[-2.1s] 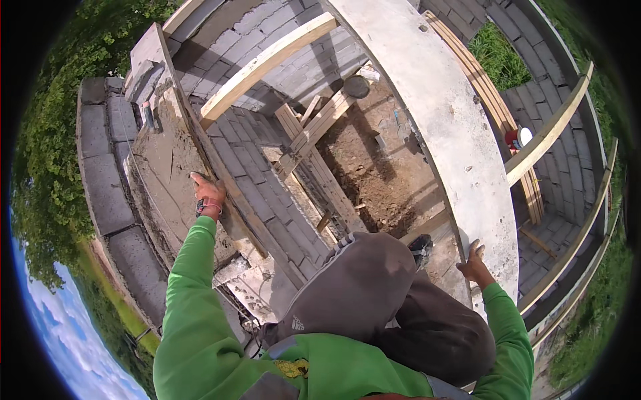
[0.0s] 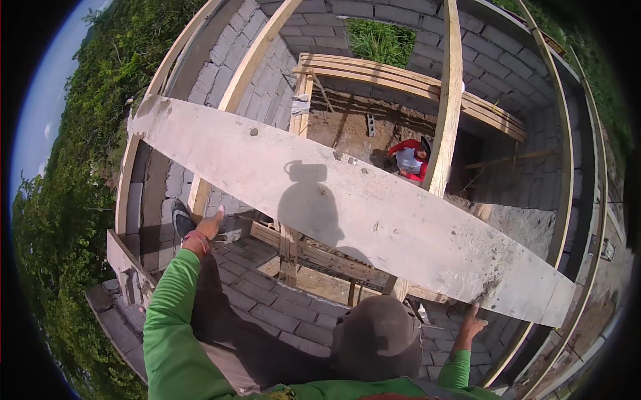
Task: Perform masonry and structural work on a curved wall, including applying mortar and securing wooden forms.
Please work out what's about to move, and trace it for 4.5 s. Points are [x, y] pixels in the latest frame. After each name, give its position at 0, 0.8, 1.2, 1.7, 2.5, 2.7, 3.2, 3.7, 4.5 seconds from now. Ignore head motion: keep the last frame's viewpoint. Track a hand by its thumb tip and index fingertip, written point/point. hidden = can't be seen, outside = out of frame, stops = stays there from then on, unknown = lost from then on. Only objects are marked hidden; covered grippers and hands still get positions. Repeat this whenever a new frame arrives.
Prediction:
long pale cement-stained board: [346, 205] [369, 204] [388, 150] [345, 100] [365, 100] [362, 86] [382, 85] [423, 77] [423, 77]
left hand: [227, 210]/[224, 221] [241, 173]/[256, 175] [258, 133]/[263, 137] [290, 154]/[287, 155] [320, 109]/[314, 126] [311, 94]/[304, 110] [338, 92]/[339, 104] [428, 160]/[442, 134] [454, 133]/[461, 109]
right hand: [475, 304]/[486, 313] [457, 271]/[451, 270] [485, 214]/[476, 212] [425, 202]/[453, 201] [427, 216]/[452, 211] [422, 217]/[445, 210] [422, 221]/[442, 217] [419, 222]/[440, 217] [402, 225]/[429, 218]

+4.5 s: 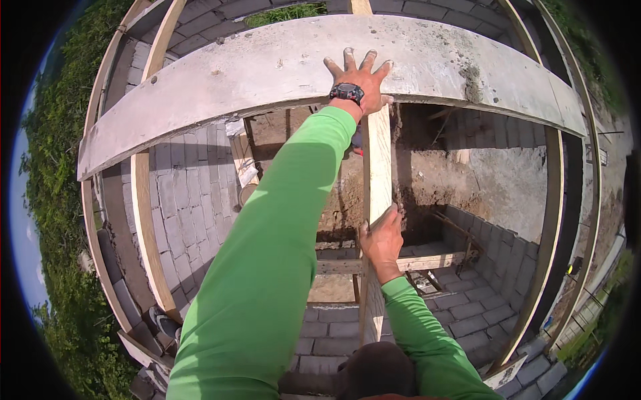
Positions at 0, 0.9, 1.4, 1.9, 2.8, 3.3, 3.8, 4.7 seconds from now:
claw hammer with wooden handle: hidden hidden hidden hidden [477, 392] [481, 357] [478, 291] [168, 328]
left hand: [388, 96]/[387, 63] [315, 248]/[305, 228] [228, 369]/[207, 358] outside [218, 277]/[216, 266] [241, 303]/[235, 296] [345, 282]/[341, 268] [200, 308]/[196, 307]
right hand: [365, 226]/[395, 206] [380, 201]/[405, 186] [394, 153]/[410, 148] [386, 163]/[407, 157] [458, 385]/[460, 388] [494, 326]/[497, 316] [461, 334]/[472, 312] [359, 161]/[381, 150]

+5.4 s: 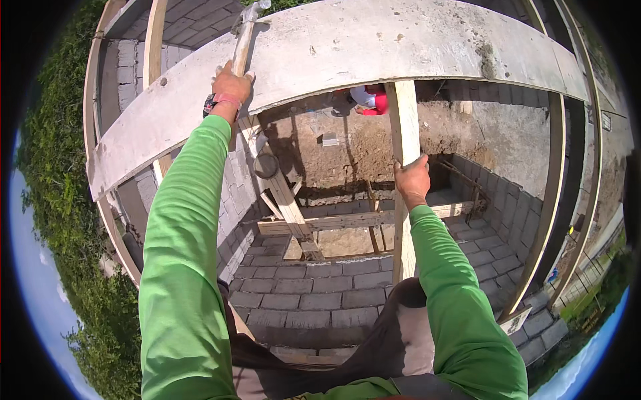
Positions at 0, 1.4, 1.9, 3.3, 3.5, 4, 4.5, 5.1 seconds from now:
long pale cement-stained board: [351, 48] [351, 48] [351, 48] [351, 48] [351, 48] [270, 65] [254, 76] [252, 76]
claw hammer with wooden handle: [243, 45] [267, 93] [295, 90] [400, 82] [442, 95] [489, 107] [481, 104] [484, 94]
left hand: [249, 77]/[228, 63] [270, 131]/[257, 109] [268, 130]/[254, 111] [403, 113]/[381, 104] [381, 118]/[366, 116] [231, 139]/[245, 140] [215, 132]/[221, 127] [211, 128]/[216, 121]
right hand: [396, 164]/[419, 160] [394, 148]/[406, 134] [400, 155]/[408, 146] [398, 43]/[398, 54] [452, 48]/[453, 57] [516, 66]/[510, 67] [533, 60]/[522, 60] [541, 67]/[523, 67]

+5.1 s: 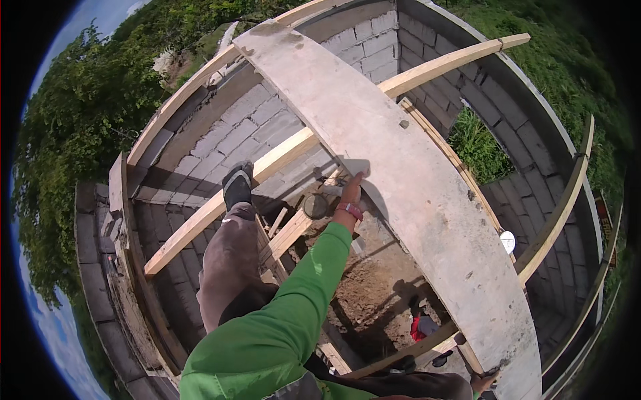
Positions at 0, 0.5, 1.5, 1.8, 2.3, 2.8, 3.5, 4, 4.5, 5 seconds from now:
long pale cement-stained board: [426, 200] [414, 197] [428, 207] [433, 211] [444, 225] [434, 217] [451, 225] [448, 221] [438, 198] [437, 215]
claw hammer with wooden handle: [472, 360] [467, 362] [457, 337] [455, 340] [468, 357] [463, 355] [469, 358] [471, 347] stops
left hand: [359, 170]/[366, 170] [353, 171]/[356, 169] [352, 163]/[363, 169] [397, 226]/[401, 229] [394, 215]/[396, 223] [390, 202]/[384, 216] [401, 200]/[394, 210] [399, 211]/[401, 219] [404, 213]/[403, 221] [381, 184]/[382, 189]
right hand: [517, 383]/[510, 372] [472, 370]/[488, 369] [482, 361]/[479, 354] [463, 357]/[483, 361] [481, 374]/[496, 372] [482, 364]/[476, 358] [493, 379]/[488, 371] [495, 368]/[486, 360] [505, 356]/[497, 352] [494, 368]/[488, 362]

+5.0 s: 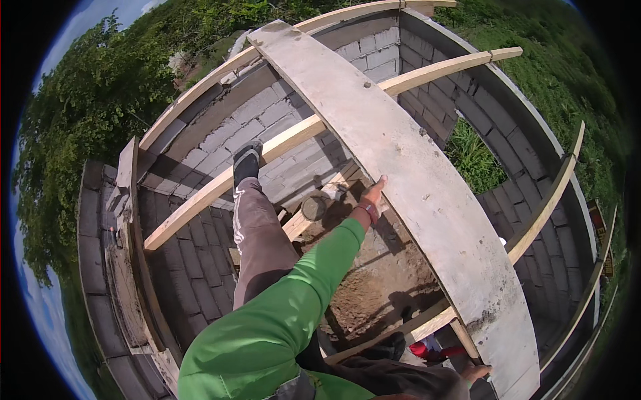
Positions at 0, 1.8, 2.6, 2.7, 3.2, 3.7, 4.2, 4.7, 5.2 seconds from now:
long pale cement-stained board: [433, 202] [416, 190] [426, 202] [429, 204] [436, 209] [433, 208] [457, 233] [460, 257] [439, 211]
claw hammer with wooden handle: [468, 343] [462, 341] [467, 351] [468, 354] [472, 361] [472, 360] [483, 365] [461, 369] [481, 376]
left hand: [383, 175]/[384, 183] [379, 171]/[382, 176] [390, 176]/[392, 185] [390, 177]/[392, 186] [396, 195]/[399, 198] [407, 198]/[412, 200] [407, 177]/[409, 184] [389, 183]/[394, 185] [412, 174]/[414, 178]
right hand: [493, 366]/[486, 362] [493, 359]/[484, 355] [494, 370]/[488, 367] [492, 374]/[485, 370] [485, 372]/[493, 375] [493, 374]/[494, 375] [510, 375]/[507, 371] [491, 383]/[490, 377] [510, 381]/[502, 376]

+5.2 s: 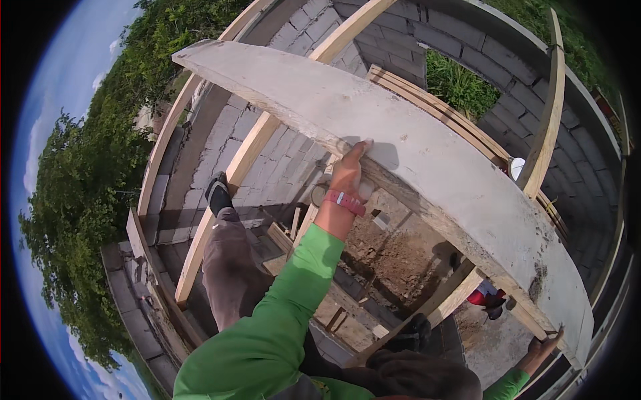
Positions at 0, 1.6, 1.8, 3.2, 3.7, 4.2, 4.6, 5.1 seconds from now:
long pale cement-stained board: [426, 165] [427, 125] [415, 129] [429, 187] [468, 227] [458, 220] [457, 220] [463, 218]
claw hammer with wooden handle: [533, 325] [559, 297] [538, 310] [481, 348] [511, 337] [537, 216] [541, 243] [551, 242]
left hand: [370, 141]/[377, 143] [370, 84]/[375, 105] [360, 122]/[370, 135] [334, 158]/[353, 172] [317, 157]/[333, 156] [319, 156]/[336, 153] [319, 164]/[334, 161] [327, 157]/[344, 153]
right hand: [564, 326]/[555, 321] [586, 294]/[583, 293] [569, 314]/[564, 313] [513, 346]/[503, 344] [529, 314]/[527, 318] [525, 220]/[534, 215] [529, 225]/[534, 222] [538, 224]/[544, 217]

